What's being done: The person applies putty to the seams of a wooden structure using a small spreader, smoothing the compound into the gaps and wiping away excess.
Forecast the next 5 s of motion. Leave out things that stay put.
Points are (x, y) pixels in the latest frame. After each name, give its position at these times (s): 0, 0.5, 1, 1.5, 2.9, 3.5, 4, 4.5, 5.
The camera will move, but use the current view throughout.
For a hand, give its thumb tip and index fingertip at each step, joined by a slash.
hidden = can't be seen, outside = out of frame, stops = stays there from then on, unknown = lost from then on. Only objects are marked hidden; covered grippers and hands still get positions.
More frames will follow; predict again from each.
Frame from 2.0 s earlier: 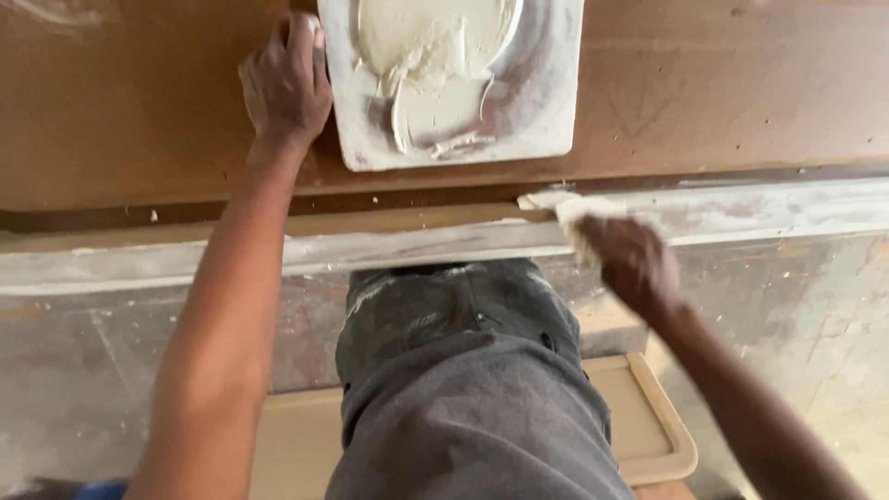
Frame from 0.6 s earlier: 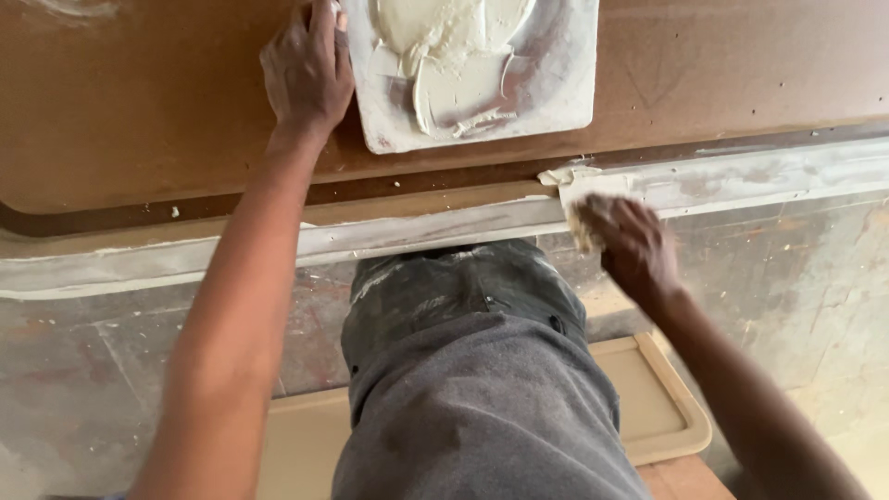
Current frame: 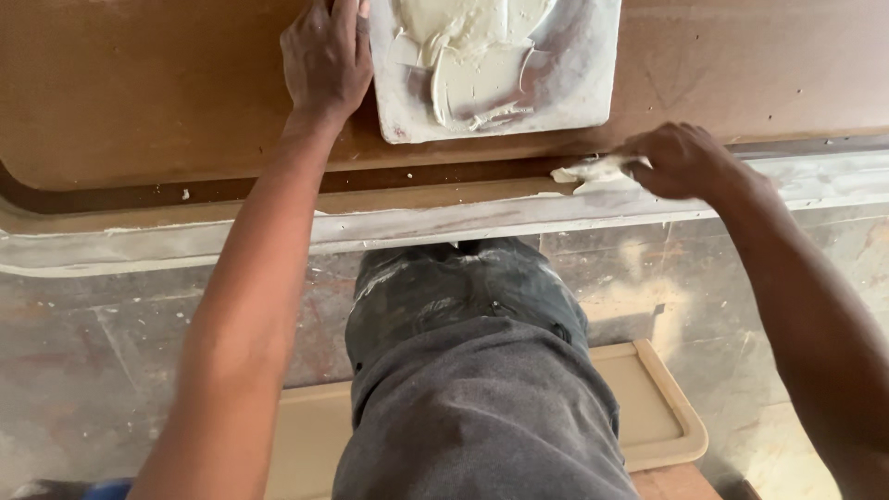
small putty-covered spreader: (608, 165) (558, 212) (569, 168) (555, 192) (499, 209) (508, 181) (449, 200) (477, 186) (470, 239)
left hand: (361, 14)/outside (360, 18)/outside (358, 12)/(350, 1) (358, 16)/outside (360, 14)/outside (360, 8)/(356, 16) (355, 14)/(354, 15) (357, 11)/outside (357, 12)/outside
right hand: (621, 165)/(610, 156) (579, 221)/(546, 207) (587, 167)/(569, 158) (592, 191)/(554, 185) (518, 212)/(486, 197) (520, 181)/(506, 175) (480, 205)/(444, 187) (496, 172)/(489, 178) (484, 238)/(466, 229)

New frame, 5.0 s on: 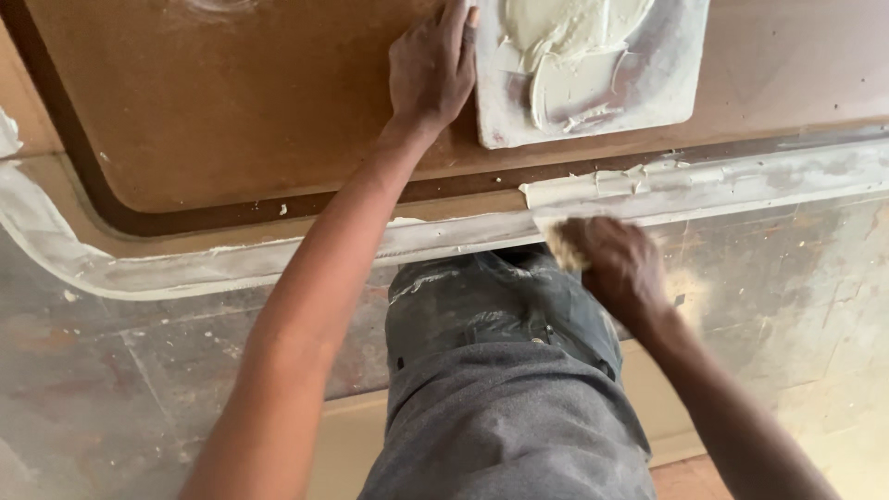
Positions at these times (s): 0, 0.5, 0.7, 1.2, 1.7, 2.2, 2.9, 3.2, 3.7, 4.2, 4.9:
small putty-covered spreader: (563, 236) (569, 223) (647, 170) (647, 192) (567, 190) (519, 247) (611, 191) (598, 223) (540, 247) (547, 177) (509, 249)
left hand: (470, 17)/outside (464, 18)/(465, 15) (469, 22)/(463, 21) (464, 19)/outside (469, 21)/(461, 7) (475, 19)/(467, 15) (475, 24)/(469, 13) (475, 22)/(466, 15) (340, 68)/(340, 63) (326, 66)/(320, 63) (324, 61)/(316, 52)
right hand: (578, 234)/(558, 226) (579, 219)/(560, 206) (683, 168)/(644, 159) (673, 194)/(629, 189) (602, 206)/(570, 178) (537, 256)/(511, 235) (624, 192)/(597, 186) (627, 219)/(593, 216) (567, 250)/(531, 237) (560, 176)/(544, 171) (538, 242)/(496, 237)

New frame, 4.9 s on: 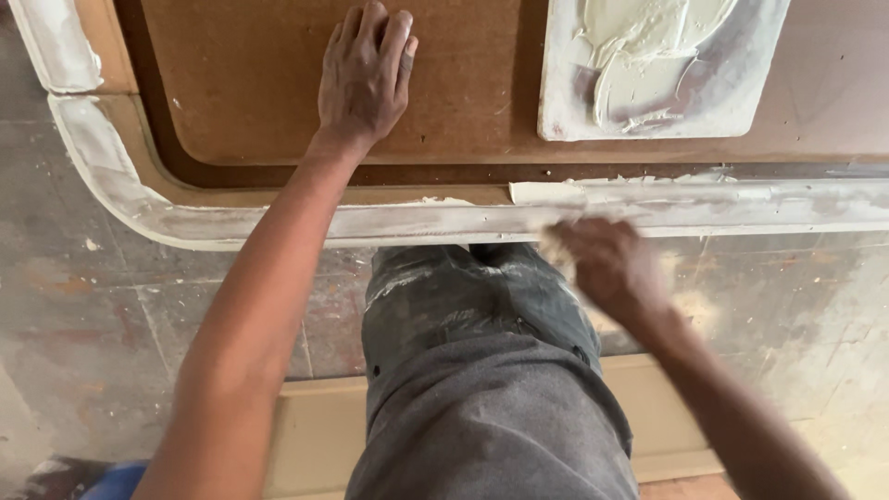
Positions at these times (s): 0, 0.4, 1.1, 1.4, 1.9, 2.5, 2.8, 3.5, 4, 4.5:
small putty-covered spreader: (560, 243) (557, 174) (507, 220) (520, 186) (500, 210) (480, 239) (473, 182) (530, 202) (541, 183) (535, 191)
right hand: (591, 240)/(547, 230) (573, 174)/(561, 170) (532, 233)/(492, 213) (556, 171)/(514, 169) (539, 216)/(502, 206) (512, 243)/(474, 229) (500, 171)/(478, 170) (555, 197)/(517, 198) (558, 179)/(544, 174) (563, 191)/(537, 184)

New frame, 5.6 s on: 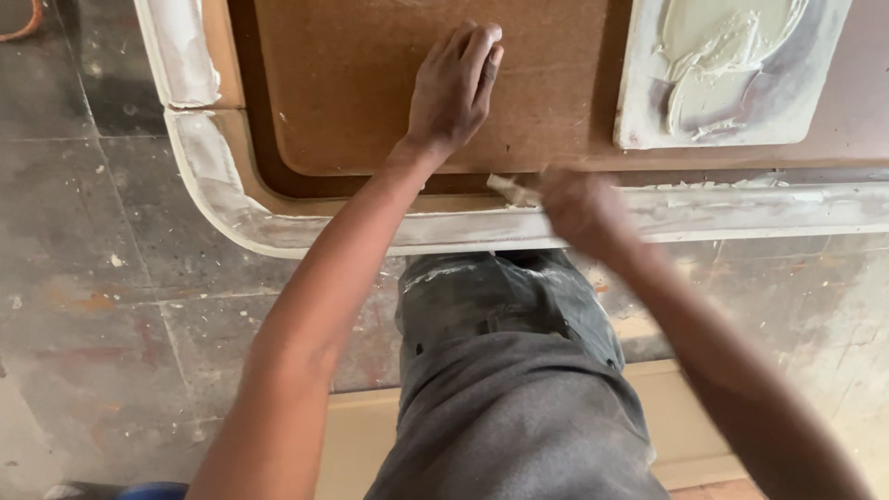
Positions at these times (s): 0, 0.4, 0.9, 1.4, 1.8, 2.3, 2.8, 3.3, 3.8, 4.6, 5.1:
small putty-covered spreader: (514, 190) (536, 180) (523, 215) (491, 227) (534, 217) (526, 212) (557, 191) (547, 184) (540, 220) (486, 229) (464, 239)
left hand: (497, 49)/(494, 36) (406, 109)/(405, 88) (406, 106)/(401, 85) (403, 102)/(398, 83) (409, 99)/(403, 78) (403, 106)/(398, 86) (409, 104)/(402, 83) (407, 100)/(400, 81) (399, 98)/(392, 78) (401, 94)/(388, 76) (394, 95)/(386, 80)
right hand: (552, 199)/(538, 190) (568, 176)/(538, 174) (557, 224)/(522, 205) (511, 250)/(486, 221) (572, 233)/(531, 209) (542, 235)/(529, 197) (594, 206)/(565, 182) (562, 184)/(544, 168) (573, 233)/(536, 214) (520, 260)/(486, 228) (496, 246)/(465, 240)

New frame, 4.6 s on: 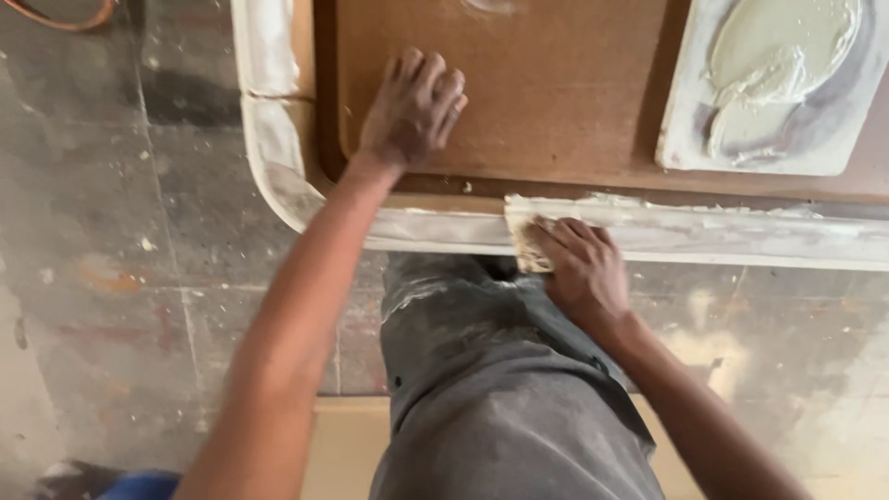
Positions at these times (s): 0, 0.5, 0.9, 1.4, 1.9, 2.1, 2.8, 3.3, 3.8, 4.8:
small putty-covered spreader: (533, 231) (508, 240) (509, 190) (484, 206) (487, 193) (487, 200) (485, 214) (472, 199) (456, 227) (444, 195)
left hand: (465, 97)/(454, 80) (458, 98)/(451, 83) (452, 90)/(449, 76) (408, 100)/(405, 82) stops
right hand: (564, 264)/(534, 229) (540, 249)/(508, 241) (522, 193)/(510, 179) (520, 214)/(490, 206) (510, 192)/(490, 186) (517, 192)/(513, 205) (508, 236)/(485, 206) (509, 192)/(477, 182) (482, 240)/(452, 219) (467, 199)/(434, 196)

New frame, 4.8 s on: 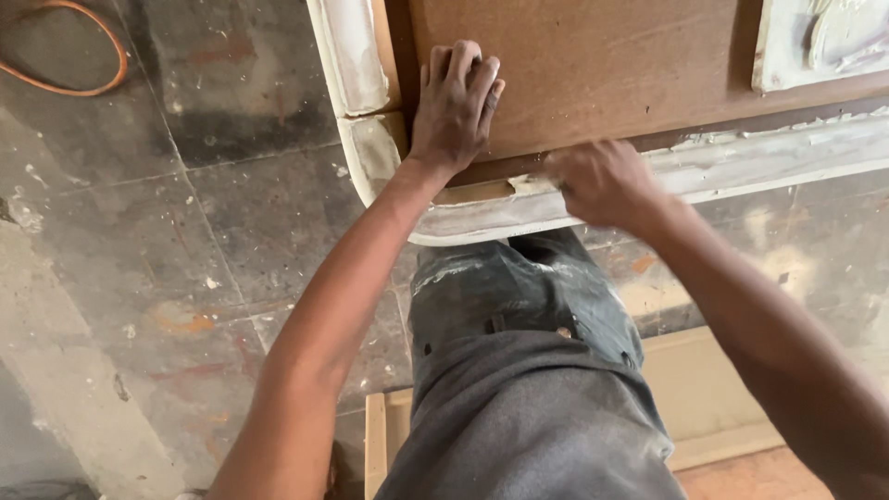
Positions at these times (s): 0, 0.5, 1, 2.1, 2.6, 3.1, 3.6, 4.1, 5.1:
small putty-covered spreader: (547, 172) (504, 185) (506, 176) (830, 35) (852, 48) (845, 52) (852, 56) (503, 183) (486, 206)
left hand: (502, 81)/(496, 67) (433, 71)/(437, 53) (437, 70)/(434, 45) (560, 61)/(575, 52) (556, 59)/(555, 44) (554, 55)/(550, 43) (548, 55)/(546, 38) (487, 73)/(486, 44) (398, 124)/(402, 99)
right hand: (575, 171)/(534, 175) (547, 190)/(504, 183) (545, 173)/(525, 170) (887, 50)/(846, 31) (881, 73)/(879, 54) outside/(863, 45) (860, 83)/(844, 68) (550, 193)/(520, 177) (530, 225)/(483, 211)

